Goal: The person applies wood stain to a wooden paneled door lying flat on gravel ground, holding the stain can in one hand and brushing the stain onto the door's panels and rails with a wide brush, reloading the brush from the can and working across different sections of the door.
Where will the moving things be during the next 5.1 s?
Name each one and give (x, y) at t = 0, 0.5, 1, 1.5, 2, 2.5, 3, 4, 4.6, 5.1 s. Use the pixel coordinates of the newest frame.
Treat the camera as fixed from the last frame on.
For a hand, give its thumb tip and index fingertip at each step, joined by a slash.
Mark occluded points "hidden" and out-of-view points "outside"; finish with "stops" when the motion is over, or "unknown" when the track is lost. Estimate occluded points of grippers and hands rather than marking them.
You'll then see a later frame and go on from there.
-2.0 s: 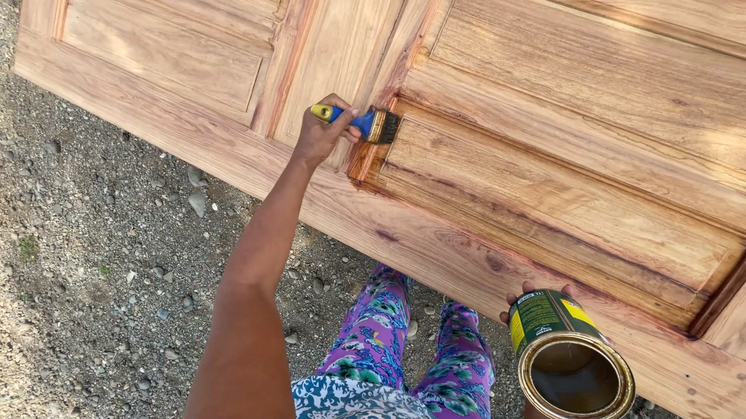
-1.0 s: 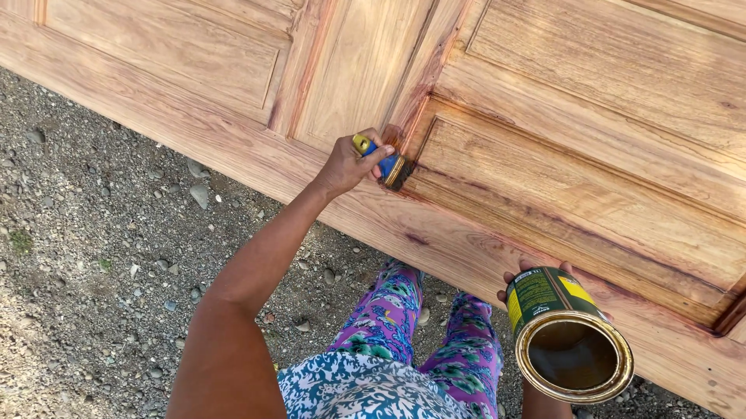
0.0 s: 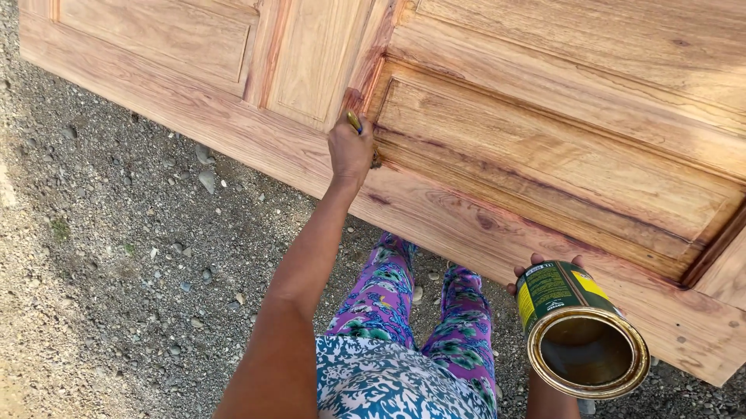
paintbrush with blue and yellow handle: (361, 134) (383, 145) (495, 196) (470, 181) (553, 224) (414, 172) (423, 185) (448, 211) (395, 161) (377, 158)
open green and yellow can of wood stain: (577, 329) (638, 385) (647, 408) (650, 415) (649, 410) (618, 391) (583, 365) (574, 356) (585, 373) (609, 393)
left hand: (369, 119)/(367, 133) (392, 128)/(386, 138) (518, 177)/(504, 181) (477, 158)/(474, 167) (568, 199)/(559, 207) (427, 143)/(423, 152) (449, 199)/(436, 199) (450, 230)/(437, 226) (416, 186)/(416, 180) (378, 160)/(380, 159)
right hand: (589, 267)/(550, 259) (647, 328)/(615, 315) (664, 348)/(647, 337) (667, 363)/(662, 350) (667, 372)/(662, 350) (639, 342)/(638, 324) (599, 313)/(595, 293) (584, 295)/(544, 283) (597, 315)/(580, 307) (621, 337)/(605, 322)

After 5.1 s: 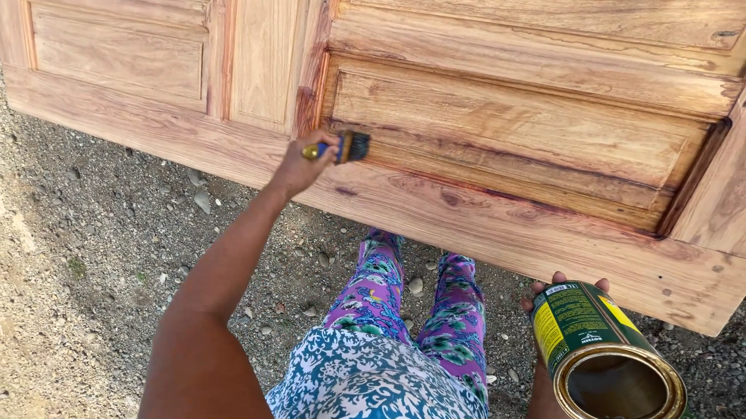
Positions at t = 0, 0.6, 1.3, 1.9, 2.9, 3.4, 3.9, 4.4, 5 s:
paintbrush with blue and yellow handle: (337, 149) (366, 143) (508, 147) (433, 119) (457, 121) (742, 149) (473, 139) outside (630, 167)
open green and yellow can of wood stain: (604, 356) (629, 370) (643, 386) (615, 375) (565, 389) (556, 401) (577, 401) outside outside
left hand: (338, 152)/(340, 150) (368, 137)/(363, 134) (515, 141)/(516, 134) (443, 115)/(442, 110) (475, 116)/(473, 112) (743, 146)/(736, 144) (495, 134)/(493, 131) outside (639, 170)/(636, 163)
right hand: (612, 296)/(590, 281) (637, 319)/(629, 299) (653, 319)/(622, 312) (629, 326)/(630, 305) (587, 357)/(597, 333) (575, 380)/(587, 348) (603, 367)/(617, 343) (660, 407)/(670, 379) (709, 403)/(714, 380)

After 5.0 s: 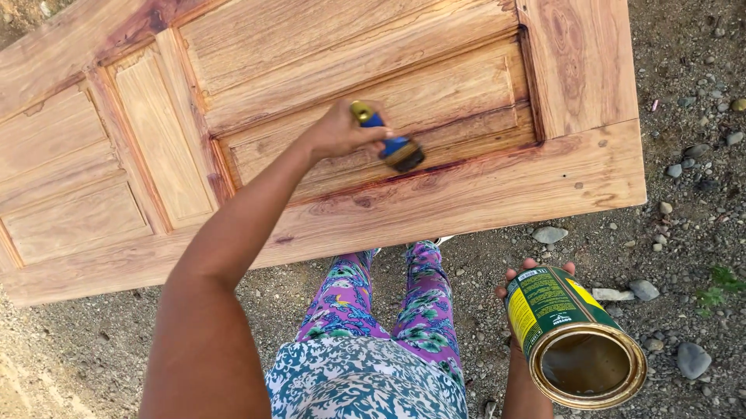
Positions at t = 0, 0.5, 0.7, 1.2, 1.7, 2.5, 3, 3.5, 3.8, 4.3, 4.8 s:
paintbrush with blue and yellow handle: (387, 137) (292, 191) (236, 206) (424, 195) (282, 230) (209, 251) (215, 247) (192, 201) (208, 196) (469, 79) (210, 135)
open green and yellow can of wood stain: (572, 338) (577, 315) (570, 311) (544, 318) (528, 317) (472, 306) (443, 294) (460, 304) (473, 309) (507, 311) (490, 296)
left hand: (392, 136)/(390, 132) (292, 187)/(293, 185) (254, 202)/(252, 200) (423, 215)/(426, 208) (300, 245)/(304, 237) (218, 266)/(216, 259) (210, 247)/(209, 247) (177, 195)/(180, 197) (213, 187)/(210, 190) (466, 90)/(465, 87) (227, 134)/(224, 131)
right hand: (574, 292)/(569, 269) (570, 282)/(560, 252) (561, 271)/(551, 248) (539, 283)/(529, 260) (521, 277)/(509, 259) (470, 261)/(453, 252) (440, 255)/(425, 243) (454, 254)/(436, 248) (468, 250)/(446, 239) (504, 274)/(496, 255) (484, 255)/(475, 240)

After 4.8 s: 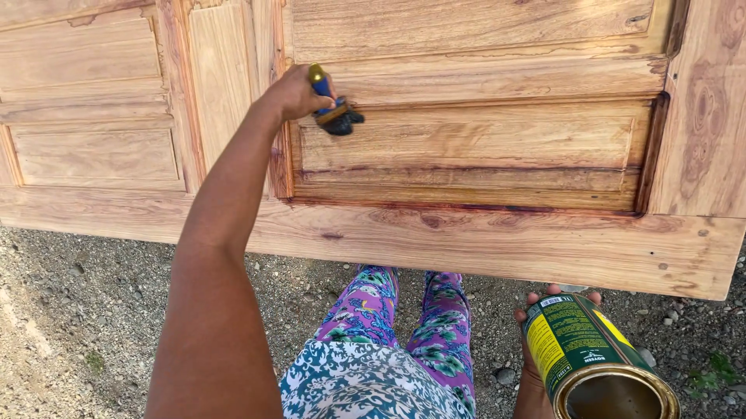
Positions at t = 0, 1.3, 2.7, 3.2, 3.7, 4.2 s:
paintbrush with blue and yellow handle: (329, 101) (327, 124) (251, 216) (249, 59) (248, 142) (251, 184)
open green and yellow can of wood stain: (597, 365) (542, 340) (516, 324) (501, 311) (508, 306) (509, 307)
left hand: (347, 106)/(343, 101) (336, 134)/(332, 131) (253, 218)/(256, 211) (259, 77)/(261, 77) (254, 142)/(260, 142) (257, 192)/(258, 188)
right hand: (598, 320)/(593, 301) (549, 294)/(548, 273) (522, 280)/(514, 262) (505, 267)/(497, 251) (517, 262)/(504, 244) (515, 261)/(506, 244)

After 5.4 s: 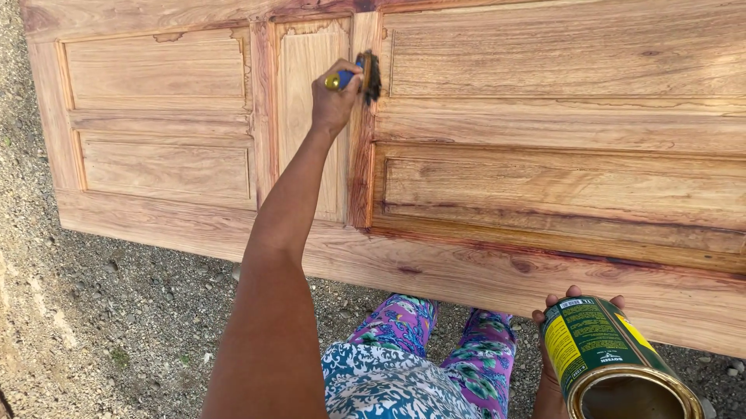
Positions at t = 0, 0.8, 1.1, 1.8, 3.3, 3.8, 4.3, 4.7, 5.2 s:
paintbrush with blue and yellow handle: (354, 77) (383, 145) (325, 111) (373, 176) (401, 188) (399, 188) (499, 207) (533, 213) (511, 197)
open green and yellow can of wood stain: (613, 367) (617, 370) (624, 374) (622, 364) hidden hidden (730, 404) outside outside
left hand: (360, 78)/(362, 78) (382, 140)/(382, 138) (341, 119)/(341, 119) (377, 177)/(378, 174) (400, 185)/(400, 186) (395, 190)/(394, 190) (488, 207)/(481, 205) (538, 214)/(534, 214) (510, 196)/(500, 194)
right hand: (625, 315)/(613, 299) (626, 319)/(613, 306) (631, 330)/(627, 311) (628, 309)/(605, 300) unknown

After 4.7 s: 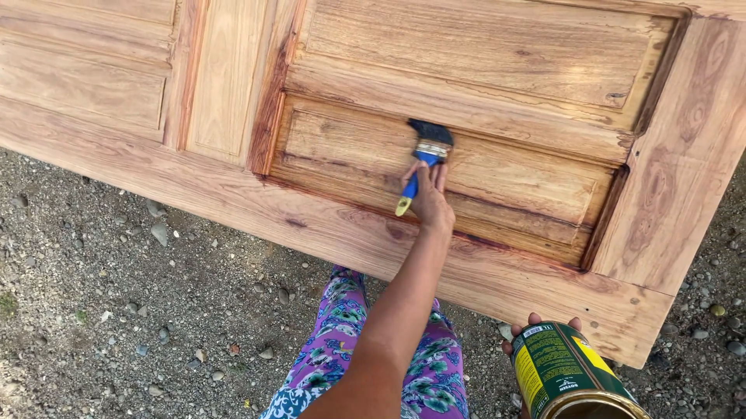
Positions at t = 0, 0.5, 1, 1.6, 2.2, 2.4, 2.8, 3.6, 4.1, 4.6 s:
paintbrush with blue and yellow handle: (421, 164) (399, 144) (545, 163) (385, 127) (595, 189) (532, 216) outside outside outside (484, 390)
open green and yellow can of wood stain: (571, 379) (589, 398) (617, 417) outside outside outside outside outside outside (578, 360)
left hand: (424, 164)/(423, 166) (396, 141)/(391, 141) (552, 159)/(551, 158) (392, 124)/(389, 121) (602, 194)/(600, 190) (557, 219)/(553, 208) outside outside outside (505, 415)/(504, 389)
right hand: (581, 330)/(546, 321) (605, 351)/(581, 329) (626, 359)/(612, 342) (634, 351)/(595, 340) (668, 358)/(618, 347) (723, 398)/(709, 361) outside outside outside/(653, 396) (658, 370)/(606, 299)

